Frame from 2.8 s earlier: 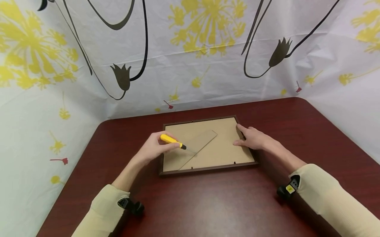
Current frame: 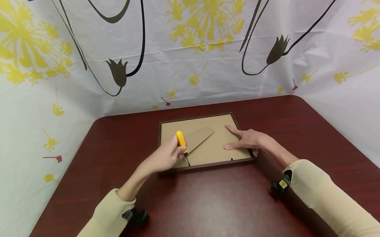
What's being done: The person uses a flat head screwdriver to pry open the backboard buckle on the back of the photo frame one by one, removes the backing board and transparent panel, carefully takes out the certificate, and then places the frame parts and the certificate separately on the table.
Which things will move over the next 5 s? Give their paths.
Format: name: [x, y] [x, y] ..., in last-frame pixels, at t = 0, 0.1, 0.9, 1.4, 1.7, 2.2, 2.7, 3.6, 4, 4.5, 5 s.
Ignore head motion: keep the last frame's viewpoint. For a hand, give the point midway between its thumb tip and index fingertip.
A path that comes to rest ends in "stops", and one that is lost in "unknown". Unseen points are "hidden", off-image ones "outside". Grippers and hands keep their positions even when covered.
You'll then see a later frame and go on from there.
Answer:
yellow-handled flat head screwdriver: [184, 147] [184, 146] [184, 150] [182, 148] [179, 144] [184, 141] [195, 141] [215, 141] [219, 140] [223, 141] [227, 142]
left hand: [189, 148] [188, 146] [190, 151] [189, 148] [185, 142] [189, 138] [200, 138] [221, 135] [224, 135] [229, 137] [235, 142]

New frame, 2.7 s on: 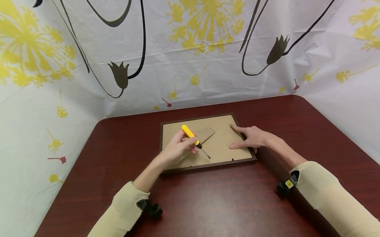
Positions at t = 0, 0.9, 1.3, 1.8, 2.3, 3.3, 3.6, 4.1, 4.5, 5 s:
yellow-handled flat head screwdriver: [196, 142] [216, 141] [220, 140] [223, 140] [228, 142] [225, 143] [213, 138] [186, 133] [169, 137] [148, 149]
left hand: [200, 138] [221, 136] [225, 135] [230, 137] [235, 142] [232, 144] [220, 135] [195, 127] [175, 125] [155, 140]

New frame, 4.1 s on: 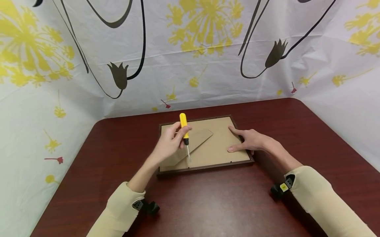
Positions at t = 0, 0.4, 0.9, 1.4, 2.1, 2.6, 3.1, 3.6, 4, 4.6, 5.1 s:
yellow-handled flat head screwdriver: [185, 135] [168, 139] [146, 150] [134, 164] [130, 174] [130, 173] [130, 174] [130, 174] [130, 174] hidden hidden
left hand: [194, 128] [174, 126] [153, 141] [141, 155] [139, 163] [138, 162] [138, 154] [153, 146] [162, 141] stops

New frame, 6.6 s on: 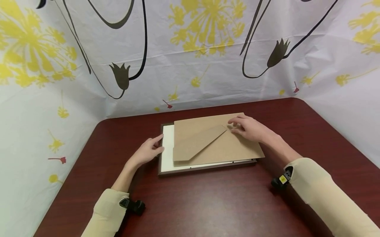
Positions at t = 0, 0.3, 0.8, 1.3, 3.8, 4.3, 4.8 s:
brown backing board with stand: [216, 138] [216, 138] [215, 138] [217, 136] hidden hidden [299, 125]
right hand: [234, 127] [246, 125] [250, 127] [253, 122] unknown

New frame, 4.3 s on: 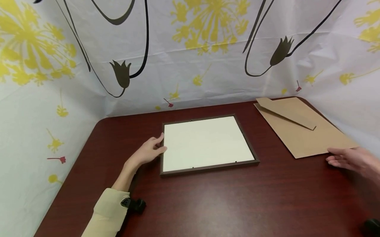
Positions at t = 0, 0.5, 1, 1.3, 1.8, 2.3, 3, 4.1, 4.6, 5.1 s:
paper certificate: [206, 143] [206, 143] [206, 143] [206, 143] [206, 143] [206, 143] [205, 142] [210, 138] [212, 122] [212, 110]
left hand: [168, 141] [167, 141] [168, 141] [168, 141] [168, 142] [170, 143] [171, 144] [171, 147] [169, 134] [190, 123]

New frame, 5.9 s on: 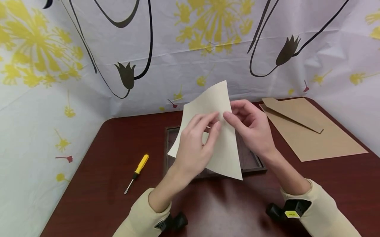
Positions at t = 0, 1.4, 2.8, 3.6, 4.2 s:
dark wooden photo frame: [212, 150] [212, 150] [212, 150] [213, 157] [219, 174]
paper certificate: [211, 129] [206, 105] [206, 118] [206, 123] [211, 125]
left hand: [223, 119] [190, 107] [172, 122] [174, 127] [178, 129]
right hand: [229, 112] [237, 110] [243, 115] [243, 120] [249, 123]

